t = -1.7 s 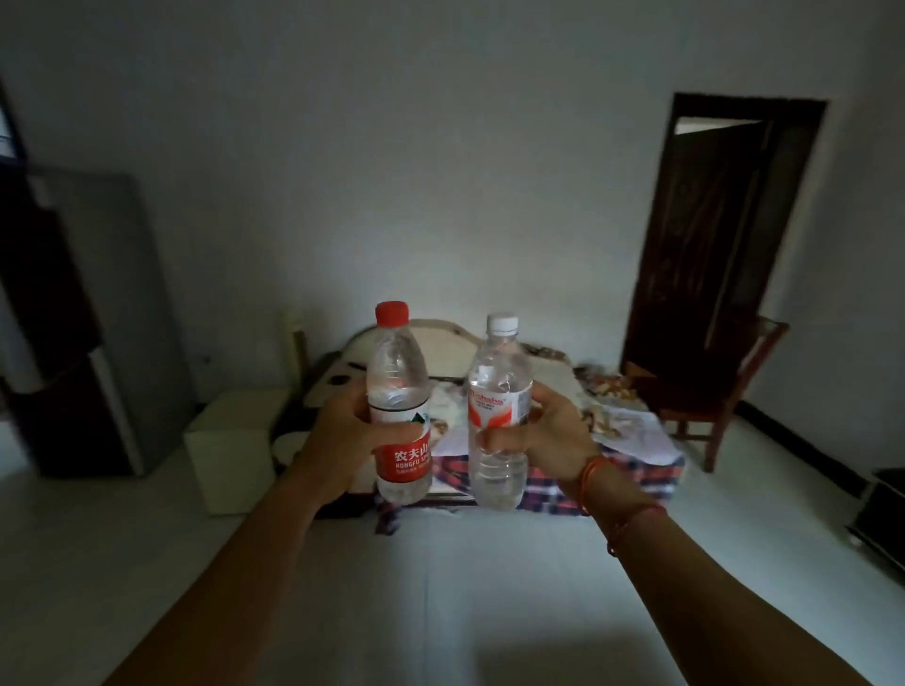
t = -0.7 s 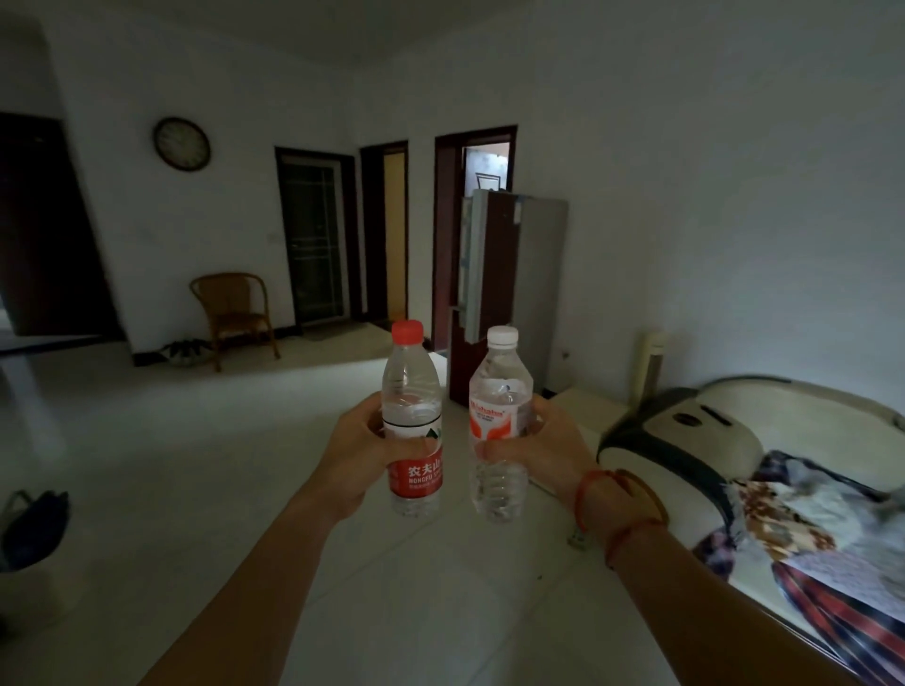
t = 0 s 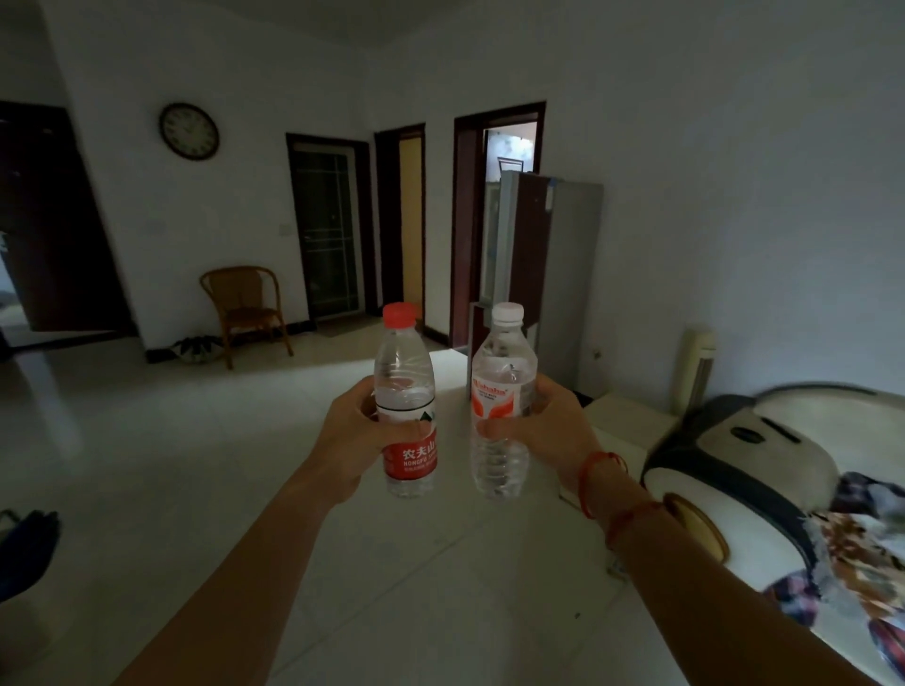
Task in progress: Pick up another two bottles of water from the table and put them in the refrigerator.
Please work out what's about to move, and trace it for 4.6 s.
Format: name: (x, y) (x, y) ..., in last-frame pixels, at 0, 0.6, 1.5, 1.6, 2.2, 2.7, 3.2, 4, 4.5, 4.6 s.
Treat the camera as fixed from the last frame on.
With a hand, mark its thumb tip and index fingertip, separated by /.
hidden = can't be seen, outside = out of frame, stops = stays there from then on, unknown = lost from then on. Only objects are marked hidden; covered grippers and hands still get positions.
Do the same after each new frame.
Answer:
red-capped water bottle: (406, 403) (403, 316) (379, 268) (381, 264) (389, 253) (396, 245) (423, 243) (469, 247) (495, 255) (496, 255)
white-capped water bottle: (503, 402) (455, 323) (414, 273) (415, 268) (416, 257) (419, 250) (443, 247) (481, 250) (496, 258) (497, 260)
left hand: (426, 431)/(415, 379) (414, 327)/(406, 301) (384, 274)/(379, 260) (386, 269)/(382, 255) (393, 256)/(391, 246) (398, 247)/(397, 240) (425, 246)/(425, 238) (467, 250)/(472, 245) (490, 259)/(497, 254) (490, 258)/(499, 256)
right hand: (479, 430)/(494, 386) (442, 333)/(451, 314) (404, 278)/(410, 264) (406, 272)/(412, 260) (408, 259)/(414, 251) (409, 251)/(417, 245) (435, 248)/(440, 241) (473, 251)/(480, 246) (489, 259)/(499, 256) (490, 262)/(501, 259)

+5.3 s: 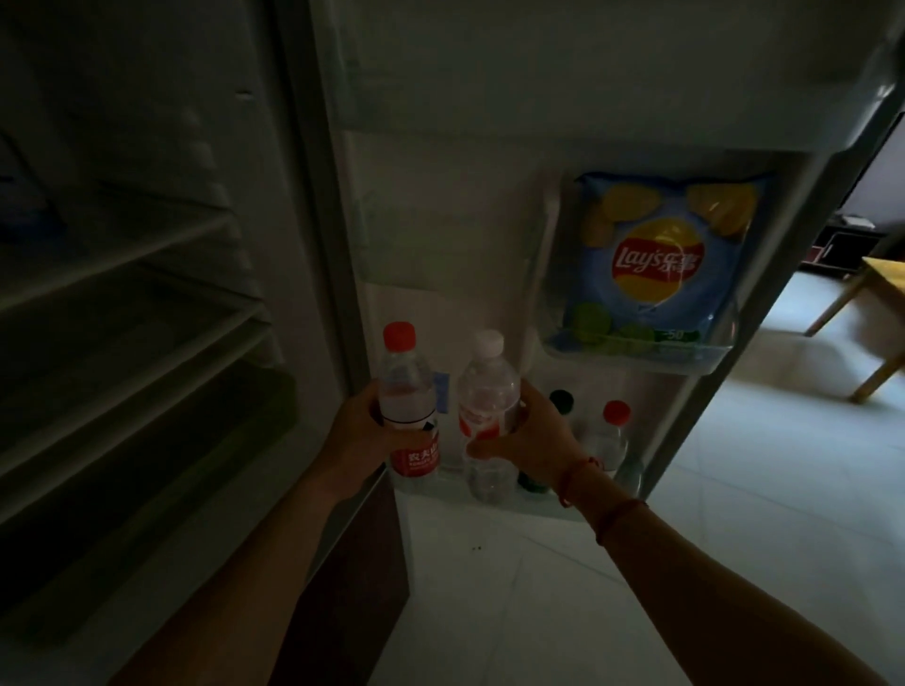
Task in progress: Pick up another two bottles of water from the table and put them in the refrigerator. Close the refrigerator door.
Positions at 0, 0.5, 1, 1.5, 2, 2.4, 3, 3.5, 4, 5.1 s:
red-capped water bottle: (409, 403) (416, 381) (423, 404) (432, 421) stops
white-capped water bottle: (489, 416) (485, 393) (480, 417) (478, 430) (479, 430) (476, 426) (484, 430) stops
left hand: (429, 439)/(415, 388) (431, 410)/(421, 365) (438, 432)/(430, 384) (443, 444)/(437, 409) (438, 450)/(430, 403) (437, 443)/(425, 395) (432, 426)/(402, 373) (436, 430)/(400, 382) (432, 453)/(388, 405) (680, 546)/(569, 445)
right hand: (466, 450)/(488, 391) (459, 425)/(486, 373) (454, 442)/(488, 404) (460, 451)/(489, 419) (458, 453)/(488, 422) (451, 436)/(483, 421) (473, 435)/(513, 381) (480, 442)/(503, 380) (496, 465)/(514, 394) (791, 532)/(797, 418)

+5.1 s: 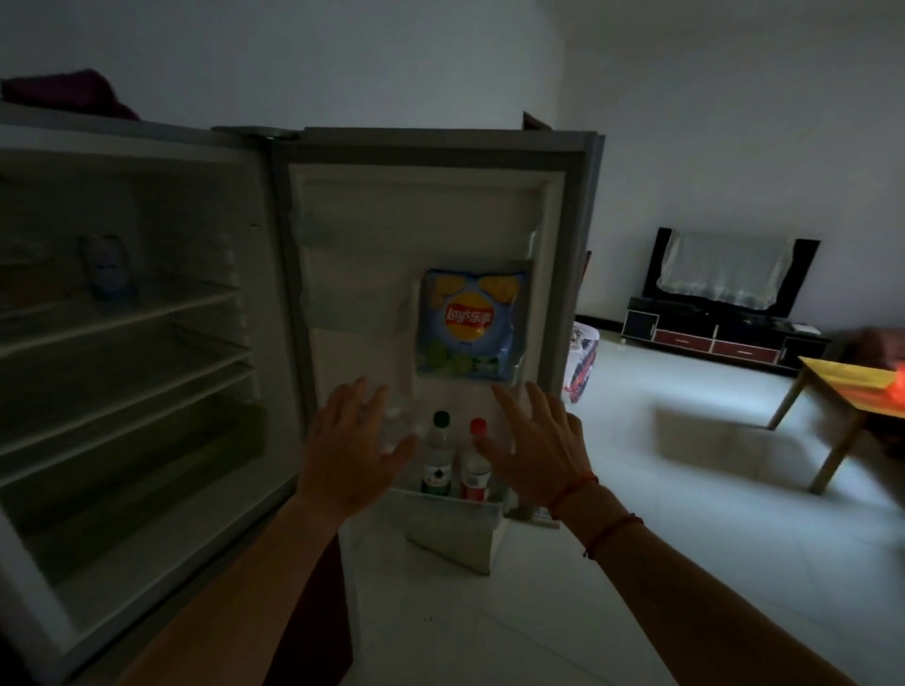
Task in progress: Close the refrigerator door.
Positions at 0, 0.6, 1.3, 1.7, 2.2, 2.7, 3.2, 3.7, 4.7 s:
maroon refrigerator door: (436, 322) (436, 322) (425, 308) (421, 307) (415, 323) (399, 362) (272, 379) (202, 337) (200, 321)
left hand: (415, 432)/(382, 395) (584, 380)/(564, 333) (575, 338)/(576, 308) (574, 339)/(574, 312) (559, 386)/(559, 342) (479, 461)/(467, 385) (299, 520)/(223, 434) (64, 512)/outside outside
right hand: (475, 431)/(499, 384) (584, 401)/(607, 365) (539, 359)/(568, 349) (534, 369)/(563, 352) (533, 406)/(552, 385) (445, 491)/(460, 448) (250, 575)/(306, 466) (98, 509)/(133, 409) (5, 472)/(12, 380)

